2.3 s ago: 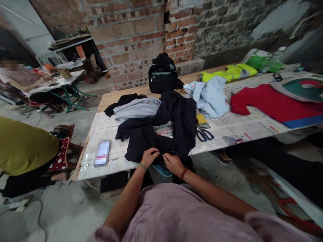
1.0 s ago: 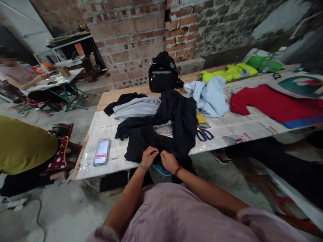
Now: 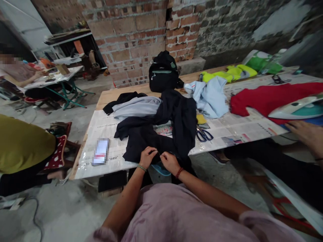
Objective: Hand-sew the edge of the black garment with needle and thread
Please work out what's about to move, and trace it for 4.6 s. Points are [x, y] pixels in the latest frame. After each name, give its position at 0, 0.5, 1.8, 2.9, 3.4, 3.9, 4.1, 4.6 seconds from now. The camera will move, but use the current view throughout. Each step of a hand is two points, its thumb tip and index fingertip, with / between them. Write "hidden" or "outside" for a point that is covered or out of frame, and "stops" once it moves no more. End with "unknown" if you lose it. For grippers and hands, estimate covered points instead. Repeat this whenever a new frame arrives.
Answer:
sewing needle with thread: hidden hidden [158, 149] [159, 149] [159, 150] [161, 146] [159, 146] [162, 143]
left hand: [157, 151]/[157, 150] [158, 152]/[159, 152] [158, 153]/[159, 151] [159, 153]/[161, 152] [158, 152]/[160, 151] [161, 155]/[163, 154] [160, 154]/[161, 153] [159, 153]/[160, 152]
right hand: [162, 155]/[161, 159] [162, 155]/[161, 158] [158, 148]/[159, 149] [158, 149]/[159, 147] [158, 148]/[160, 148] [161, 144]/[163, 144] [161, 141]/[163, 141] [164, 140]/[164, 139]

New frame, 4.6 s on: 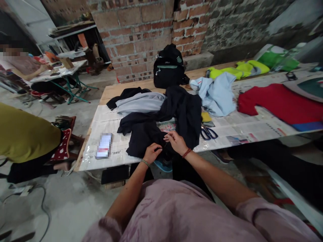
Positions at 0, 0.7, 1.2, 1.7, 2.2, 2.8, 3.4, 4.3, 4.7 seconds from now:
left hand: [162, 149]/[163, 149] [162, 149]/[163, 149] [162, 149]/[163, 149] [159, 151]/[162, 146] [157, 155]/[160, 155] [154, 158]/[157, 154] [143, 145]/[145, 144] [148, 147]/[150, 145] [162, 149]/[165, 147]
right hand: [167, 136]/[167, 136] [174, 127]/[174, 128] [175, 125]/[176, 126] [173, 129]/[174, 127] [166, 147]/[162, 148] [169, 152]/[162, 150] [175, 141]/[172, 141] [179, 145]/[173, 143] [179, 145]/[173, 143]

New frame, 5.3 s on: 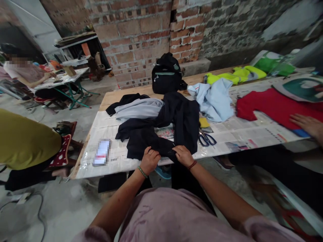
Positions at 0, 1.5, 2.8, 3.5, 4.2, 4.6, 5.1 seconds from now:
sewing needle with thread: hidden [166, 148] hidden hidden hidden hidden [162, 156]
right hand: [177, 152]/[172, 149] [167, 146]/[166, 138] [170, 156]/[166, 159] [169, 155]/[167, 159] [167, 157]/[166, 160] [165, 156]/[163, 159] [161, 151]/[161, 152]

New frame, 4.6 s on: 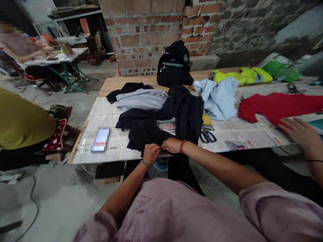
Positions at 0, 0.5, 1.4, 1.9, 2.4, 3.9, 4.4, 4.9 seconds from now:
right hand: [165, 148]/[164, 151] [162, 143]/[162, 144] [161, 142]/[163, 146] [161, 144]/[163, 148] [162, 144]/[163, 147] [163, 153]/[162, 155] [163, 152]/[164, 155] [165, 152]/[165, 153]

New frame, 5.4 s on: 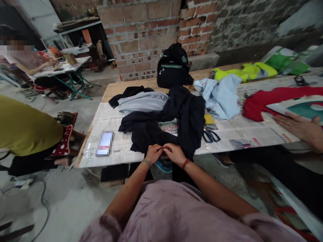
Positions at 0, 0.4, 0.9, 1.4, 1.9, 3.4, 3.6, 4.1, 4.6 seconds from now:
right hand: [164, 149]/[162, 148] [165, 149]/[160, 148] [164, 144]/[163, 144] [165, 143]/[164, 144] [165, 143]/[164, 143] [165, 146]/[165, 148] [165, 146]/[165, 148] [170, 148]/[171, 148] [171, 156]/[171, 155]

